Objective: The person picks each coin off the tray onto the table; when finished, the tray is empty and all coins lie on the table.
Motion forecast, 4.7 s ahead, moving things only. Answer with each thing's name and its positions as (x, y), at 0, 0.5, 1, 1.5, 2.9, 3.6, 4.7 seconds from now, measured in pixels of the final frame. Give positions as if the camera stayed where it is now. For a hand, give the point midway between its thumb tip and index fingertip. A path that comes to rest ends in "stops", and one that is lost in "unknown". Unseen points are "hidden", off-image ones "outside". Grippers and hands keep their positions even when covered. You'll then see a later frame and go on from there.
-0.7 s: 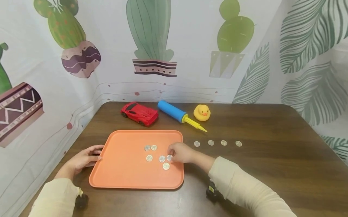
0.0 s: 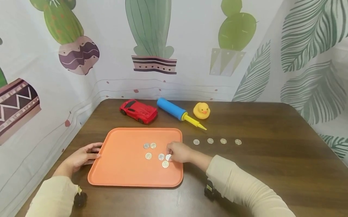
silver coin: (169, 157) (170, 156) (180, 151) (191, 152) (198, 154) stops
right hand: (170, 158) (171, 156) (181, 151) (193, 151) (200, 152) (193, 148) (167, 146)

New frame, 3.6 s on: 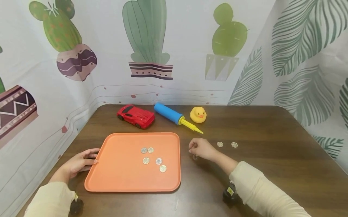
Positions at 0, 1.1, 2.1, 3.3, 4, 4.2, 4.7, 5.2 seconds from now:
pale gold coin: (151, 150) (151, 150) (151, 150) (156, 147) (174, 148) (181, 148) (194, 149) (206, 151)
right hand: (190, 151) (164, 150) (151, 150) (158, 145) (176, 147) (182, 147) (197, 148) (207, 150)

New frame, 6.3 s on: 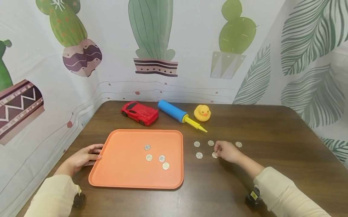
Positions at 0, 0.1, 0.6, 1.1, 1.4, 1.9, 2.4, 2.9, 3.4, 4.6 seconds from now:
right hand: (217, 154) (217, 154) (215, 150) (204, 144) (195, 143) (180, 141) (164, 144) (153, 145) (148, 145) (150, 145)

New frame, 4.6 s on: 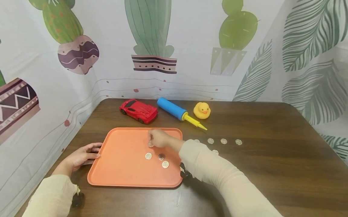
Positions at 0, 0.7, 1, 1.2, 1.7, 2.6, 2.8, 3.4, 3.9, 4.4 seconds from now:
silver coin: (151, 144) (162, 147) (169, 147) (180, 147) (202, 147) (225, 153) (227, 154) stops
right hand: (150, 144) (163, 146) (169, 146) (181, 146) (204, 146) (227, 153) stops

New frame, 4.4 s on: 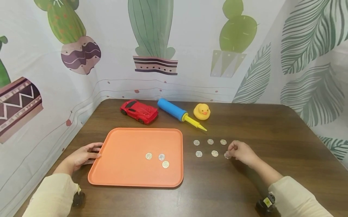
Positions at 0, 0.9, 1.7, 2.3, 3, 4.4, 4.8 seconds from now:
silver coin: (162, 157) (162, 157) (162, 157) (162, 157) (162, 157) (169, 153) (180, 150)
right hand: (228, 152) (209, 148) (179, 148) (164, 152) (161, 157) (171, 151) (181, 149)

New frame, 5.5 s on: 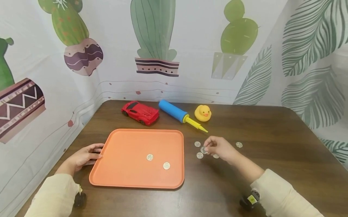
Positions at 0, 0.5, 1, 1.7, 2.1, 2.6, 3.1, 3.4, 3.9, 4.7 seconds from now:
silver coin: (204, 149) (224, 151) (242, 154) (245, 158) stops
right hand: (206, 149) (226, 151) (243, 153) (247, 159) (249, 158) (247, 153) (233, 149) (220, 149) (198, 154) (169, 161)

